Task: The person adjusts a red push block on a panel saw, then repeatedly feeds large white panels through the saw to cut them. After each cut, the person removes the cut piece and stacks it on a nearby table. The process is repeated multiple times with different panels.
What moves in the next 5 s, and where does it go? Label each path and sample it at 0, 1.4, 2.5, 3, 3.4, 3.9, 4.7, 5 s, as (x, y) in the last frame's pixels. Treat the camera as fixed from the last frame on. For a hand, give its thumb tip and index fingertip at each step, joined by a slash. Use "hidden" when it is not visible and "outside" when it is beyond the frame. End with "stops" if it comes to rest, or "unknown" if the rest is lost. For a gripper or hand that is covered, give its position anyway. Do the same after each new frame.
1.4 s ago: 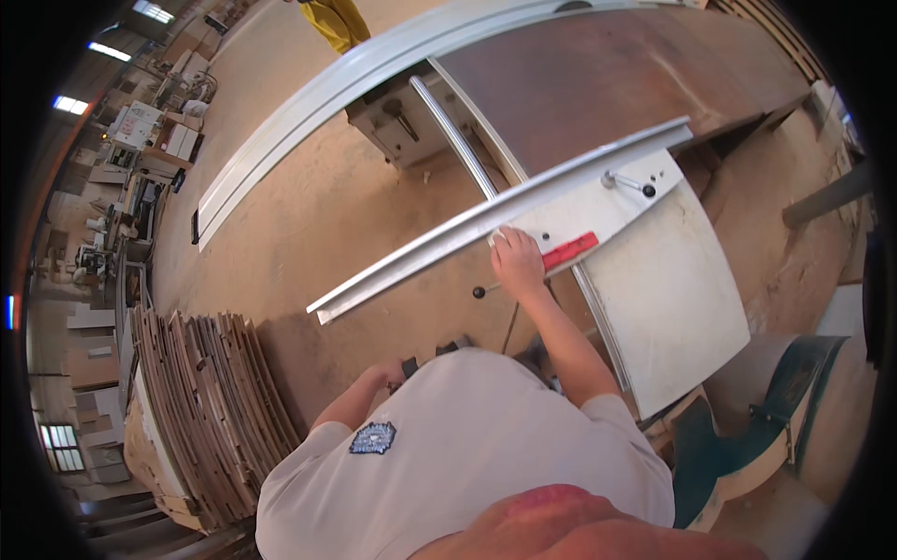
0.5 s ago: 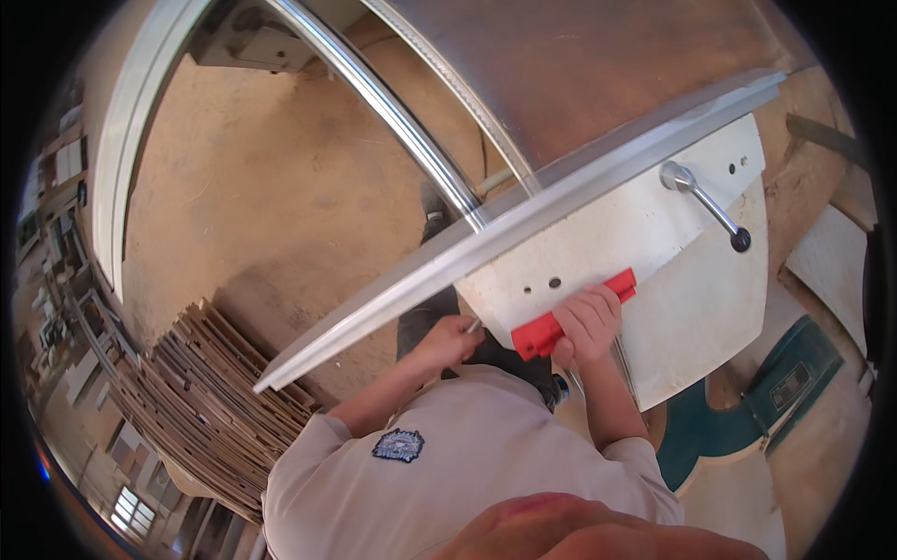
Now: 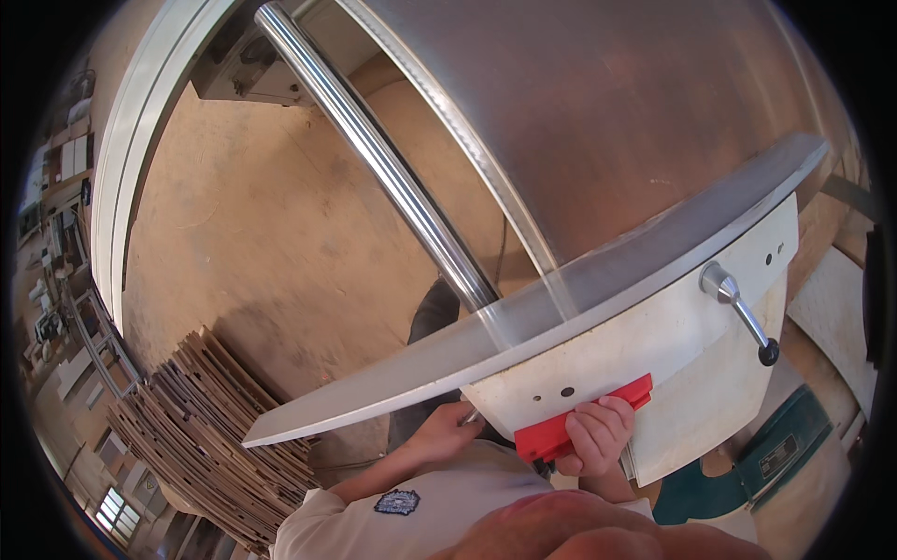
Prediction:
aluminium rip fence with white base and red block: (610, 350) (478, 175) (486, 171) (516, 187) (501, 197) (508, 198) (489, 213) (498, 220)
left hand: (482, 423)/(489, 421) (387, 331)/(400, 334) (402, 323)/(426, 321) (430, 321)/(433, 333) (420, 326)/(435, 329) (425, 328)/(440, 326) (240, 134)/(231, 195) (199, 260)/(218, 307)
right hand: (571, 451)/(568, 421) (509, 320)/(510, 278) (637, 315)/(622, 243) (678, 310)/(666, 242) (672, 310)/(663, 246) (676, 317)/(675, 253) (610, 323)/(586, 280) (612, 319)/(590, 280)

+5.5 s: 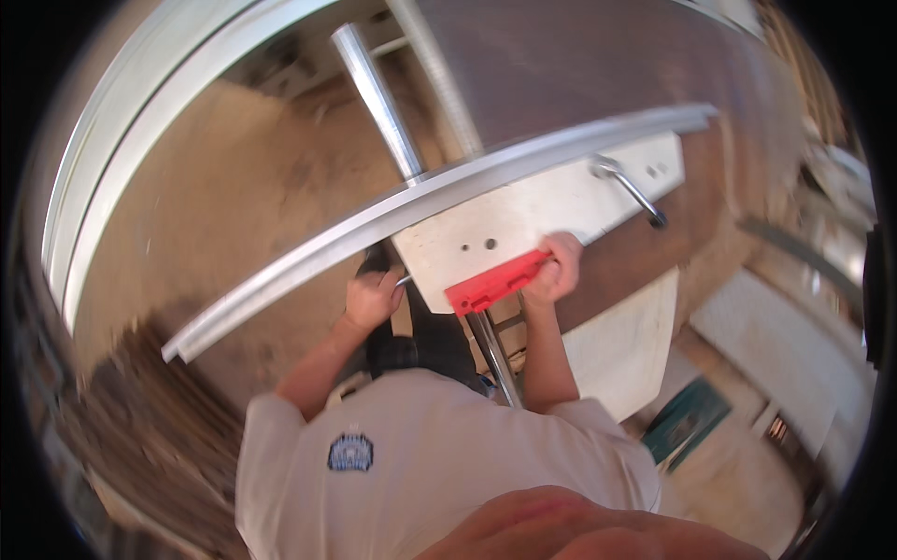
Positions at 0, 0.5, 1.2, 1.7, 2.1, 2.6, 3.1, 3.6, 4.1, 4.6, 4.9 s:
aluminium rip fence with white base and red block: (512, 213) (508, 247) stops
left hand: (399, 286)/(389, 288) (289, 373)/(287, 361) (109, 343)/(113, 342) (59, 279)/(62, 277) (59, 294)/(59, 289) (45, 254)/(48, 252) (62, 155)/(66, 154) (91, 77)/(91, 78) unknown
right hand: (549, 258)/(541, 243) (234, 348)/(231, 336) (71, 277)/(69, 263) (58, 201)/(68, 195) (64, 199)/(71, 198) (68, 201)/(73, 206) (68, 214)/(71, 220) (77, 197)/(78, 204) outside unknown

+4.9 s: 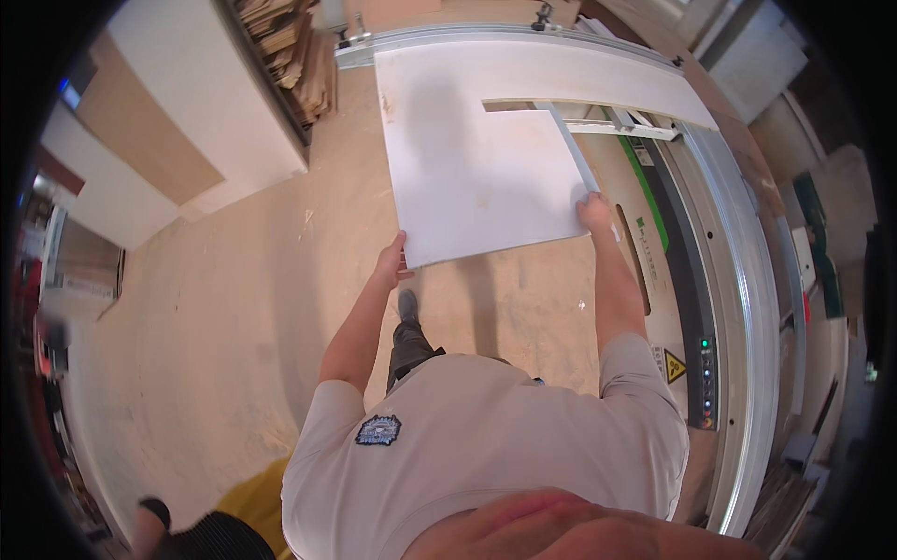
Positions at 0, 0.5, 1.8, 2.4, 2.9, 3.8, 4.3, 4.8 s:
large white notched panel: (491, 91) (502, 91) (606, 226) (700, 194) (742, 201) (751, 304) (800, 379) (798, 374)
aluminium sliding saw table with outrigger: (750, 280) (750, 280) (750, 280) (750, 280) (750, 280) (801, 388) (793, 391) (806, 370)
left hand: (401, 236)/(408, 247) (365, 241)/(379, 252) (371, 254)/(373, 262) (510, 136)/(501, 152) (585, 76)/(561, 71) (605, 280)/(584, 287) (619, 302)/(591, 326) (744, 329)/(725, 327)
right hand: (579, 201)/(588, 197) (565, 187)/(573, 206) (558, 410)/(541, 421) (645, 337)/(624, 351) (686, 251)/(669, 272) (677, 525)/(673, 523) (725, 554)/(724, 556) outside

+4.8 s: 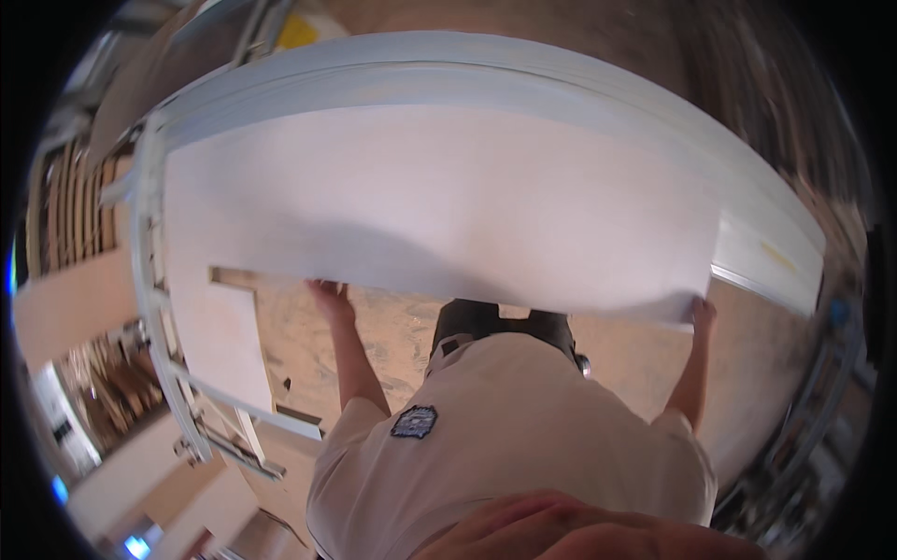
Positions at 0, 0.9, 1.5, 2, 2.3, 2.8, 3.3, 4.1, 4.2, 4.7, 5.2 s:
large white notched panel: (364, 210) (288, 175) (304, 162) (306, 155) (314, 150) (290, 146) (305, 127) (302, 123) (310, 127) (371, 108) (359, 96)
aluminium sliding saw table with outrigger: (428, 73) (400, 44) (413, 51) (414, 52) (442, 50) (443, 163) (443, 163) (443, 163) (443, 163) (443, 163) (427, 194)
left hand: (308, 280)/(320, 269) (290, 203)/(294, 201) (302, 198)/(312, 203) (304, 195)/(314, 202) (295, 191)/(271, 213) (286, 176)/(262, 190) (272, 158)/(251, 170) (278, 158)/(258, 165) (274, 159)/(254, 166) (318, 157)/(292, 172) (312, 166)/(290, 177)
right hand: (695, 298)/(696, 303) (684, 262)/(687, 269) (715, 254)/(701, 254) (716, 254)/(709, 253) (724, 243)/(728, 252) (680, 179)/(685, 199) (672, 132)/(684, 156) (658, 63)/(664, 76) (657, 59)/(663, 73) (631, 46)/(636, 54) (633, 38)/(639, 48)

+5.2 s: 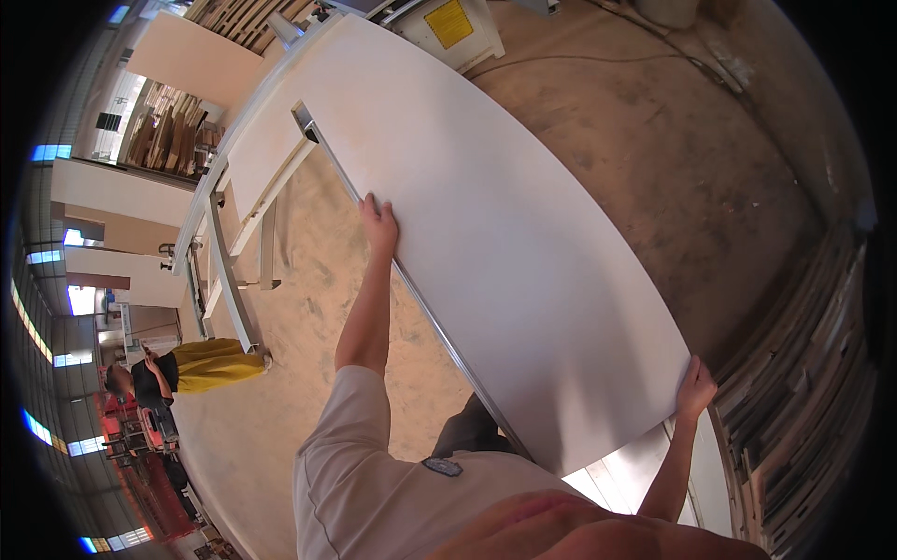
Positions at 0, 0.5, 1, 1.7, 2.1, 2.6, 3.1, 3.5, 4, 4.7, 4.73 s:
large white notched panel: (442, 203) (457, 202) (457, 195) (434, 164) (451, 182) (465, 205) (458, 185) (465, 193) (467, 200) (504, 193) (506, 191)
aluminium sliding saw table with outrigger: (476, 273) (462, 276) (476, 270) (504, 232) (503, 244) (502, 245) (494, 230) (514, 227) (542, 225) (578, 228) (579, 226)
left hand: (387, 204)/(370, 194) (381, 203)/(368, 194) (386, 202)/(371, 192) (399, 202)/(387, 188) (398, 201)/(386, 188) (407, 249)/(411, 256) (415, 261)/(424, 268) (463, 311)/(469, 306) (513, 325)/(511, 321) (527, 280)/(522, 281) (528, 279)/(523, 280)
right hand: (697, 356)/(694, 365) (698, 356)/(693, 366) (702, 352)/(697, 359) (710, 349)/(706, 351) (707, 349)/(703, 355) (659, 389)/(666, 376) (590, 416)/(595, 394) (587, 391)/(592, 369) (591, 340)/(591, 321) (603, 292)/(599, 275) (603, 291)/(599, 275)

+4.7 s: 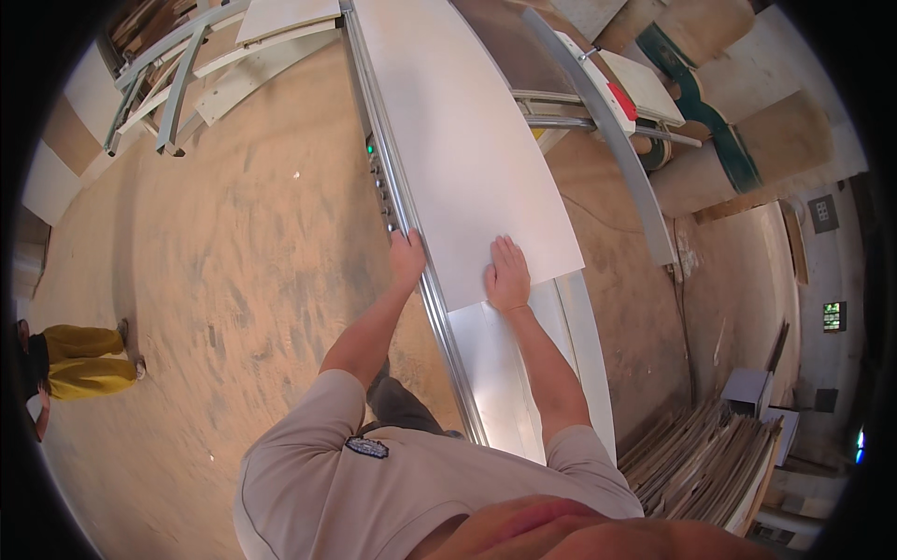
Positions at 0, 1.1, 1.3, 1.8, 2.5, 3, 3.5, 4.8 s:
large white notched panel: (448, 109) (448, 120) (455, 134) (471, 130) (462, 84) (406, 3) outside (333, 15)
aluminium sliding saw table with outrigger: (484, 238) (479, 288) (479, 290) (481, 289) (495, 238) (449, 118) (554, 224) (554, 224)
left hand: (412, 229)/(405, 236) (423, 226)/(416, 229) (421, 225)/(414, 228) (418, 227)/(410, 232) (438, 244)/(430, 251) (261, 112)/(267, 118) (253, 52)/(256, 57) (211, 75)/(205, 81)
right hand: (493, 266)/(496, 243) (489, 266)/(495, 248) (488, 266)/(494, 248) (485, 267)/(492, 249) (510, 263)/(513, 245) (492, 198)/(503, 204) (386, 190)/(402, 195) (374, 95)/(373, 107)

